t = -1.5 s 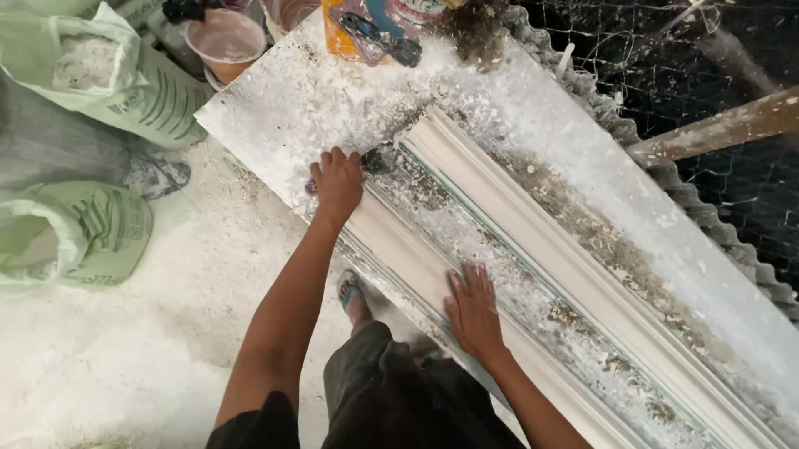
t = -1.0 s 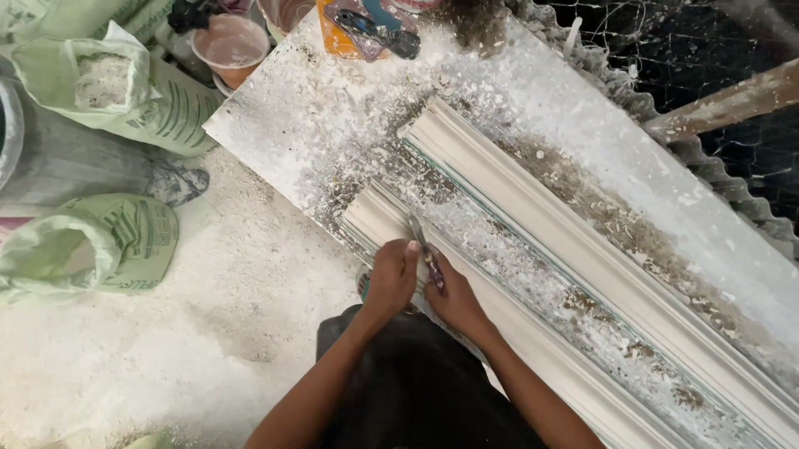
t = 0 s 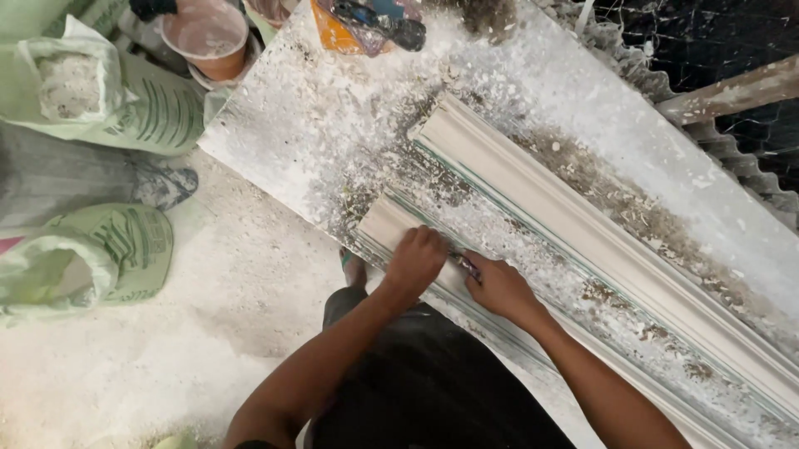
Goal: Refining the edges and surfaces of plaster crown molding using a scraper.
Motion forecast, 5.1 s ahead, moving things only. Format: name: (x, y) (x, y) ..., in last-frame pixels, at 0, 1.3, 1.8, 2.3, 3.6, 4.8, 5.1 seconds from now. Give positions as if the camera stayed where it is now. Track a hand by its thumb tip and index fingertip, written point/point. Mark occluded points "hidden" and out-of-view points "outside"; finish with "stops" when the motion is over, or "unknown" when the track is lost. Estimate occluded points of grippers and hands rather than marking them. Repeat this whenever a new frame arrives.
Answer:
metal scraper with dark patterned handle: (457, 258) (421, 214) (424, 209) (497, 268) (561, 321) (414, 250) (529, 319)
left hand: (434, 247)/(436, 246) (418, 228)/(425, 223) (410, 211)/(420, 201) (482, 272)/(495, 265) (540, 318)/(544, 316) (377, 234)/(410, 240) (504, 304)/(524, 310)
right hand: (469, 280)/(463, 255) (419, 258)/(422, 233) (531, 318)/(586, 344) (521, 319)/(576, 347) (514, 328)/(568, 362) (541, 352)/(594, 384) (541, 354)/(594, 384)

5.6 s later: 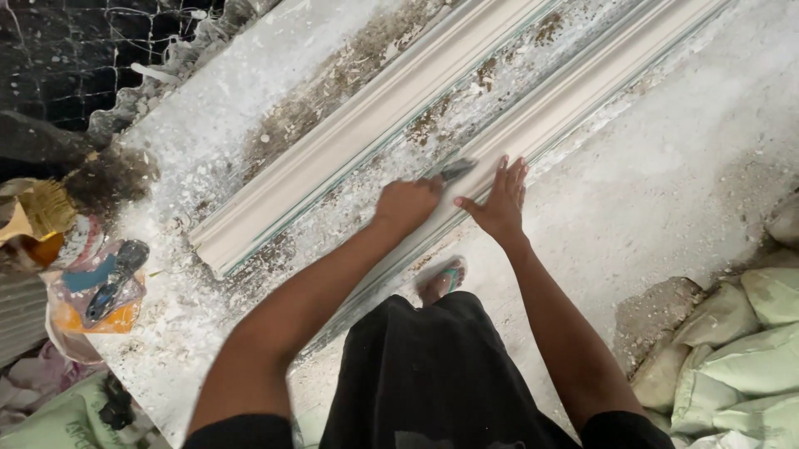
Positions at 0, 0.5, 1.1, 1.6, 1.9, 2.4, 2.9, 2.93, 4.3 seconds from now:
metal scraper with dark patterned handle: (443, 177) (385, 221) (317, 270) (345, 240) (256, 311) (246, 315) (260, 308) (255, 313) (388, 192)
left hand: (423, 192)/(432, 182) (356, 239)/(373, 221) (276, 297)/(303, 271) (309, 261)/(332, 242) (214, 339)/(244, 313) (201, 340)/(230, 316) (222, 331)/(252, 308) (224, 332)/(251, 310) (359, 215)/(374, 194)
right hand: (450, 200)/(506, 157) (454, 197)/(510, 155) (455, 195)/(503, 151) (451, 197)/(499, 151) (457, 195)/(503, 148) (452, 199)/(496, 154) (454, 199)/(496, 157) (454, 199)/(496, 158) (536, 133)/(592, 88)

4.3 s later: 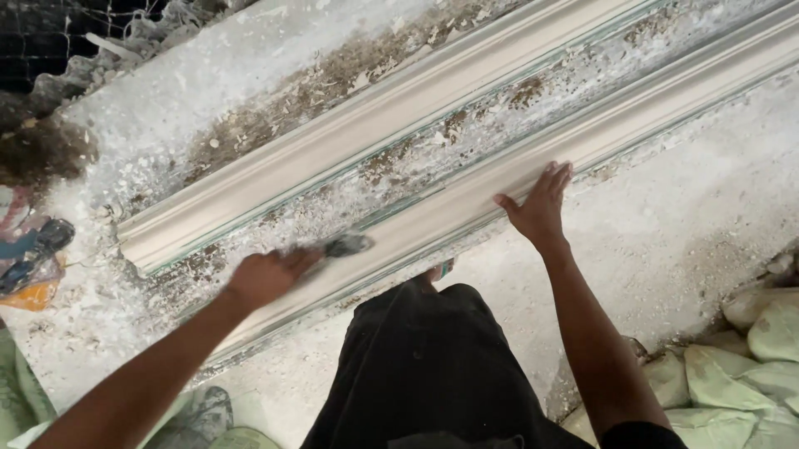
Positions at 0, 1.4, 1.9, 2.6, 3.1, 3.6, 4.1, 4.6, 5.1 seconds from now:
metal scraper with dark patterned handle: (331, 249) (373, 226) (408, 214) (501, 155) (591, 117) (591, 120) (474, 167) (588, 112) (631, 95)
left hand: (297, 271)/(316, 251) (361, 244)/(361, 230) (381, 242)/(401, 220) (472, 176)/(490, 161) (574, 128)/(577, 125) (565, 133)/(574, 127) (469, 183)/(460, 171) (573, 130)/(577, 117) (618, 106)/(614, 104)
right hand: (492, 201)/(553, 163) (493, 195)/(550, 161) (497, 194)/(553, 159) (592, 161)/(636, 123) (615, 141)/(673, 101) (617, 139)/(677, 103) (627, 136)/(684, 102) (626, 135)/(678, 101) (624, 134)/(675, 102)

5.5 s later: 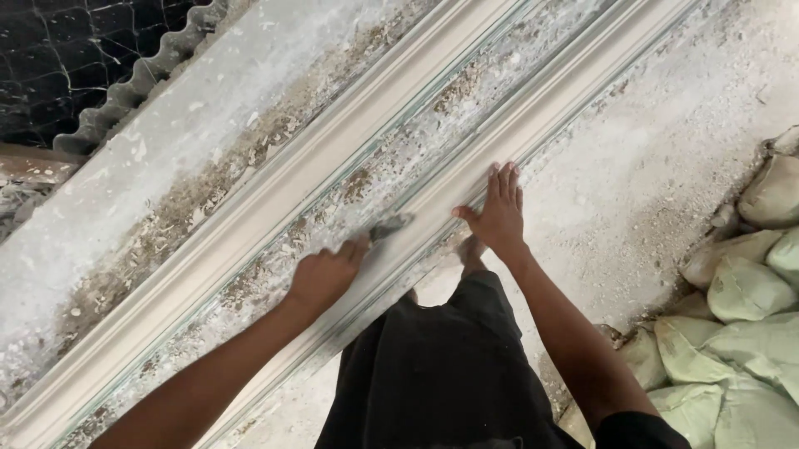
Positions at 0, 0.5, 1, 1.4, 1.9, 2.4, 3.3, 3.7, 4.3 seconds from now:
metal scraper with dark patterned handle: (375, 234) (525, 96) (440, 169) (497, 133) (506, 123) (383, 232) (544, 108) (561, 85) (548, 97)
left hand: (345, 259)/(362, 235) (514, 109)/(510, 108) (435, 181)/(425, 171) (496, 150)/(491, 136) (503, 139)/(498, 127) (354, 258)/(373, 240) (524, 125)/(530, 116) (541, 101)/(546, 91) (524, 113)/(539, 94)
right hand: (448, 213)/(496, 166) (508, 202)/(514, 170) (574, 122)/(621, 72) (575, 124)/(621, 78) (574, 130)/(625, 81) (577, 129)/(631, 80) (581, 118)/(630, 67) (635, 82)/(667, 36) (681, 25)/(707, 8)

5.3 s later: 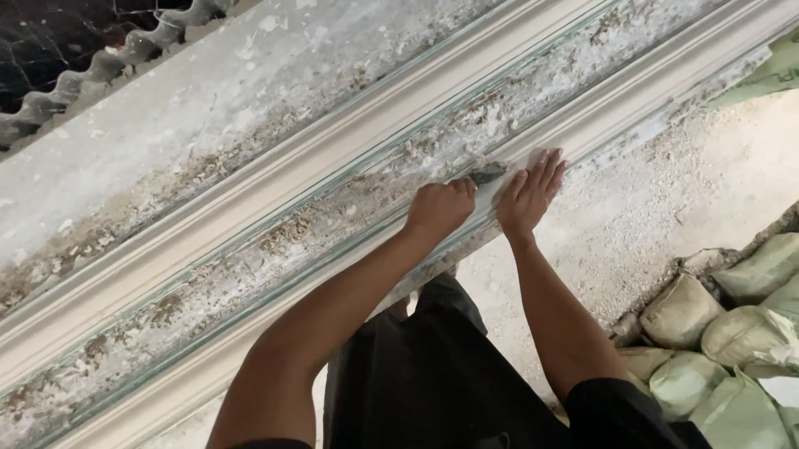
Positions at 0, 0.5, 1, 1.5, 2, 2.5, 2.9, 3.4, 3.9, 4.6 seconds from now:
metal scraper with dark patterned handle: (473, 181) (297, 271) (367, 240) (494, 160) (443, 210) (465, 188) (563, 123) (495, 174) (513, 161) (496, 180)
left hand: (457, 190)/(463, 178) (290, 293)/(282, 276) (359, 263)/(355, 246) (490, 176)/(479, 173) (421, 225)/(432, 206) (438, 206)/(456, 187) (542, 141)/(550, 123) (498, 187)/(481, 181) (515, 174)/(500, 169) (502, 191)/(480, 186)
right hand: (521, 173)/(544, 151) (522, 176)/(545, 157) (521, 181)/(542, 162) (524, 180)/(546, 157) (526, 172)/(549, 152) (532, 166)/(556, 143) (548, 178)/(563, 143) (648, 80)/(660, 61) (655, 77)/(667, 57) (658, 73)/(674, 51)

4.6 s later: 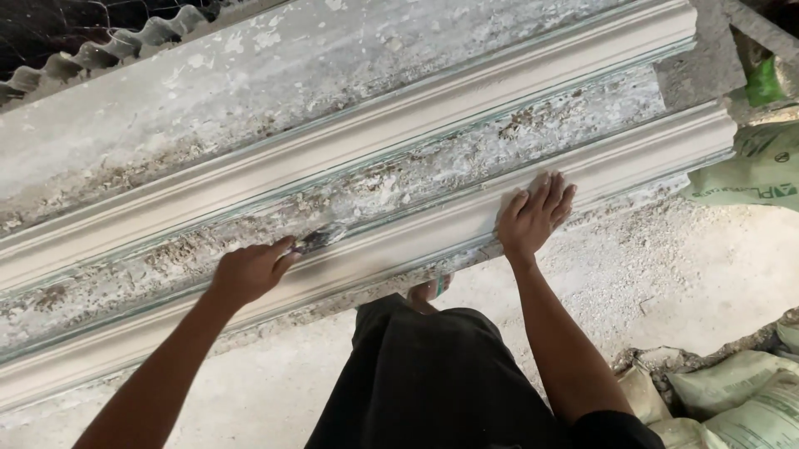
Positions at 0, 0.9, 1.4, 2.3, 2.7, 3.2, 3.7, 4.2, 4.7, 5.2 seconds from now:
metal scraper with dark patterned handle: (303, 244) (277, 260) (436, 220) (408, 230) (422, 232) (452, 235) (464, 222) (525, 202) (571, 188) (586, 177)
left hand: (294, 258)/(291, 244) (243, 273)/(266, 259) (412, 229)/(420, 219) (381, 237)/(393, 227) (397, 240)/(411, 228) (429, 246)/(440, 234) (436, 230)/(449, 220) (500, 204)/(512, 197) (548, 193)/(560, 185) (566, 182)/(572, 175)
right hand: (522, 192)/(547, 175) (522, 205)/(548, 191) (524, 208)/(549, 189) (517, 211)/(549, 199) (518, 214)/(546, 200) (518, 222)/(543, 204) (512, 224)/(539, 207) (608, 193)/(640, 181) (598, 193)/(629, 182) (579, 206)/(622, 183)

